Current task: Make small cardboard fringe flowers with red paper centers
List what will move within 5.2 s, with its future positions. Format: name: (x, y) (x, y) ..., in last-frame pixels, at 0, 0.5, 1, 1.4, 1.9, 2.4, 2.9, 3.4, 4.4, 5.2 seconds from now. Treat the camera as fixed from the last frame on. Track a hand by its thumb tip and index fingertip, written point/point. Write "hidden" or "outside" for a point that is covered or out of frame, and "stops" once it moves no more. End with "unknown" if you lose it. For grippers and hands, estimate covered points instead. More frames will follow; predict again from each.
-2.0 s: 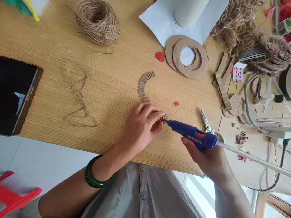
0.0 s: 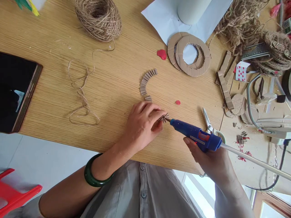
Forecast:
blue hot glue gun: (197, 134) (191, 133) (193, 134) (193, 134) (194, 134) (195, 135) (197, 134) (198, 134) (200, 137) (263, 129)
right hand: (184, 137)/(186, 143) (180, 136)/(182, 143) (181, 137)/(183, 143) (181, 137)/(185, 145) (181, 138)/(185, 143) (183, 138)/(187, 146) (184, 137)/(188, 144) (184, 137)/(189, 148) (186, 141)/(190, 150) (266, 129)/(258, 127)

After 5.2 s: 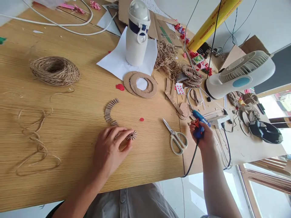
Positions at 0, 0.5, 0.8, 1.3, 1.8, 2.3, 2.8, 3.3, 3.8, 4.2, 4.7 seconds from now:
blue hot glue gun: (199, 121) (190, 121) stops
small red paper circle: (141, 119) (141, 119) (141, 119) (141, 119) (142, 125) (133, 134) (135, 135) (134, 133) (133, 133) stops

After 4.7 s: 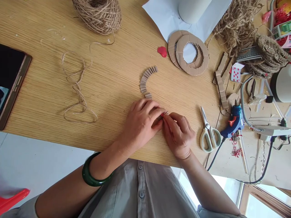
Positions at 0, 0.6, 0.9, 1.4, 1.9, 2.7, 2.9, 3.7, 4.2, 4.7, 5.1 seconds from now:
round cardboard fringe flower: (162, 116) (162, 116) (162, 116) (162, 116) (163, 116) (162, 116) (162, 116) (166, 116) (167, 116) stops
small red paper circle: (163, 114) (163, 115) (164, 114) (166, 114) (169, 114) (163, 115) (163, 116) (168, 117) (170, 118) (172, 119) (173, 120)
left hand: (161, 117)/(166, 111) (161, 118)/(165, 112) (161, 117)/(165, 112) (161, 117)/(164, 112) (161, 117)/(165, 111) (161, 117)/(166, 112) (162, 118)/(166, 112) (158, 128)/(167, 116) (164, 125)/(170, 117) (160, 128)/(173, 119) (162, 130)/(173, 120)
right hand: (167, 121)/(162, 116) (166, 121)/(163, 116) (167, 119)/(163, 115) (170, 116)/(166, 115) (173, 116)/(170, 115) (167, 121)/(163, 116) (167, 123)/(162, 116) (180, 122)/(171, 116) (178, 122)/(170, 117) (172, 124)/(166, 118) (185, 123)/(174, 118)

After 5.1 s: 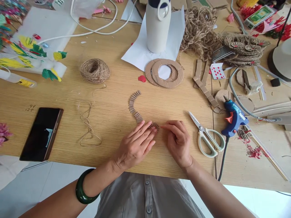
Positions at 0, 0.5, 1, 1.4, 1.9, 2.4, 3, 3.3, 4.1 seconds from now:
round cardboard fringe flower: (154, 127) (154, 131) (155, 122) (150, 111) (154, 115) (160, 113) (156, 114) (159, 112) (156, 115)
small red paper circle: (154, 130) (155, 131) (155, 123) (156, 121) (158, 117) (160, 113) (159, 112) (159, 111) (156, 115)
left hand: (152, 141)/(159, 130) (143, 134)/(154, 125) (142, 120)/(147, 110) (154, 111)/(156, 112) (157, 114)/(159, 114) (152, 109)/(161, 113) (156, 114)/(156, 116) (150, 109)/(157, 109) (151, 110)/(158, 114)
right hand: (172, 130)/(160, 128) (169, 128)/(160, 125) (157, 118)/(157, 122) (155, 110)/(155, 115) (162, 109)/(157, 112) (164, 109)/(162, 114) (157, 113)/(158, 117) (163, 109)/(161, 115) (159, 111)/(159, 115)

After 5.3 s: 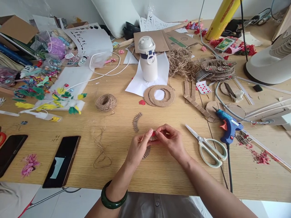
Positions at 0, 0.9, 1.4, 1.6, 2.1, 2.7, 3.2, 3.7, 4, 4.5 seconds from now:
round cardboard fringe flower: (153, 136) (152, 135) (153, 134) (152, 132) (149, 139) (149, 140) (151, 135) (149, 134) (151, 136) (145, 136)
left hand: (152, 130)/(159, 133) (155, 133)/(158, 134) (149, 130)/(156, 133) (153, 134)/(156, 133) (149, 138)/(153, 137) (151, 138)/(152, 141) (142, 130)/(150, 128) (149, 133)/(152, 134) (152, 135)/(154, 137) (147, 135)/(148, 134)
right hand: (155, 131)/(157, 133) (156, 130)/(156, 137) (156, 129)/(156, 134) (155, 130)/(156, 133) (152, 132)/(153, 135) (150, 136)/(153, 138) (154, 131)/(156, 134) (155, 131)/(155, 135) (153, 133)/(156, 137) (157, 136)/(157, 137)

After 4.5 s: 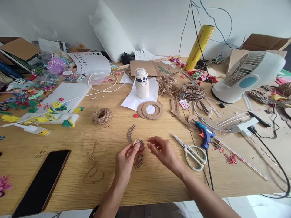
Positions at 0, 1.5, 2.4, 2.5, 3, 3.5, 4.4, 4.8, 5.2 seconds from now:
round cardboard fringe flower: (139, 145) (148, 163) (145, 165) (146, 166) (146, 165) (146, 166) (150, 174) (150, 167) (144, 166)
white-handled scissors: (189, 151) (158, 154) (160, 177) (160, 177) (161, 177) (161, 178) (163, 165) (164, 161) (163, 176)
left hand: (140, 144)/(141, 143) (151, 165)/(151, 162) (147, 163)/(147, 165) (148, 163)/(148, 166) (148, 162)/(148, 164) (148, 164)/(149, 165) (152, 172)/(155, 170) (153, 167)/(153, 165) (148, 163)/(149, 165)
right hand: (149, 143)/(149, 145) (149, 163)/(154, 152) (153, 191)/(152, 177) (154, 192)/(152, 178) (154, 191)/(154, 180) (154, 191)/(156, 183) (153, 173)/(156, 163) (152, 165)/(156, 157) (153, 188)/(156, 177)

